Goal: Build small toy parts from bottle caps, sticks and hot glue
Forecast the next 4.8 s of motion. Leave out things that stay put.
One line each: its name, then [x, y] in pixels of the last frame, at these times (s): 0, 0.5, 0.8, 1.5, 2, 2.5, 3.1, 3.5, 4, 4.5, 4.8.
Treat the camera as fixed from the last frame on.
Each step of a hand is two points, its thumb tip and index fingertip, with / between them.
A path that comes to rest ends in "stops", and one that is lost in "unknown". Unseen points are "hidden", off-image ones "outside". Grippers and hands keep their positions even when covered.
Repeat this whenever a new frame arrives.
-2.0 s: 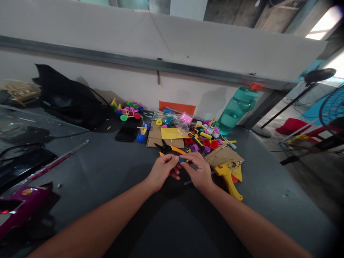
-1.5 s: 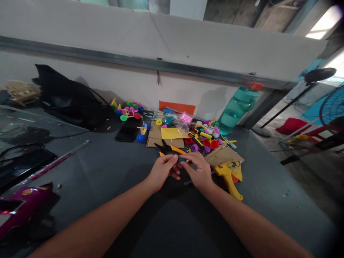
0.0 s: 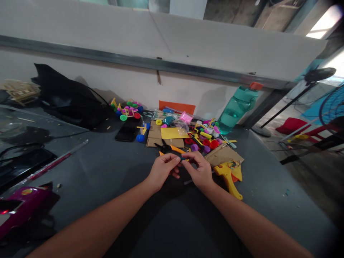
small teal toy part with yellow stick: [182, 158] [181, 158] [181, 158] [181, 157] [181, 157] [185, 153] [188, 152] stops
left hand: [181, 159]/[180, 162] [181, 161]/[180, 159] [181, 161]/[181, 160] [180, 162]/[180, 154] [179, 161]/[180, 153] [181, 166]/[183, 149] [182, 170]/[186, 151] stops
right hand: [184, 161]/[182, 156] [184, 161]/[182, 157] [185, 160]/[182, 158] [186, 158]/[184, 157] [184, 157]/[184, 157] [188, 155]/[186, 153] [190, 153]/[188, 151] [189, 153]/[188, 152] [189, 153]/[187, 153] stops

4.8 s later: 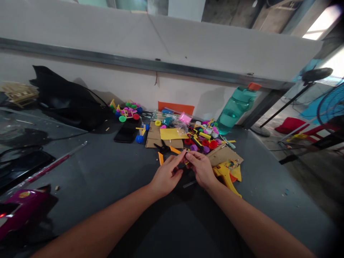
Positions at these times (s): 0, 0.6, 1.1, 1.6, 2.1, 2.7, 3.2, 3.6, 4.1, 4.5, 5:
small teal toy part with yellow stick: [187, 155] [187, 154] [186, 154] [188, 153] [188, 154] [186, 155] [185, 156] [183, 156] [181, 157] stops
left hand: [180, 171]/[186, 151] [179, 171]/[186, 152] [178, 169]/[183, 149] [180, 172]/[185, 150] [181, 173]/[186, 150] [179, 172]/[185, 151] [179, 171]/[185, 151] [179, 169]/[185, 152] [178, 159]/[180, 153] [178, 158]/[179, 156] [176, 156]/[178, 160]
right hand: [187, 154]/[185, 155] [190, 151]/[186, 155] [190, 152]/[187, 152] [190, 151]/[189, 153] [191, 151]/[190, 152] [188, 153]/[187, 152] [188, 153]/[186, 153] [186, 154]/[186, 153] [185, 155]/[183, 154] [183, 157]/[184, 155] [181, 162]/[179, 157]

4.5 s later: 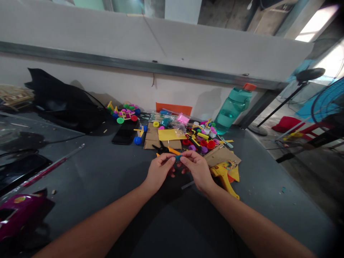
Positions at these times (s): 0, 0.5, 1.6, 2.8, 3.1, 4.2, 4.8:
small teal toy part with yellow stick: [178, 158] [179, 160] [180, 163] stops
left hand: [176, 159]/[177, 157] [174, 157]/[176, 161] [177, 160]/[176, 168] [177, 159]/[177, 168] [175, 158]/[177, 167] stops
right hand: [181, 158]/[182, 156] [179, 163]/[177, 158] [178, 166]/[176, 160] [179, 166]/[177, 163] [180, 166]/[178, 163] [181, 165]/[177, 154] [180, 164]/[178, 156]

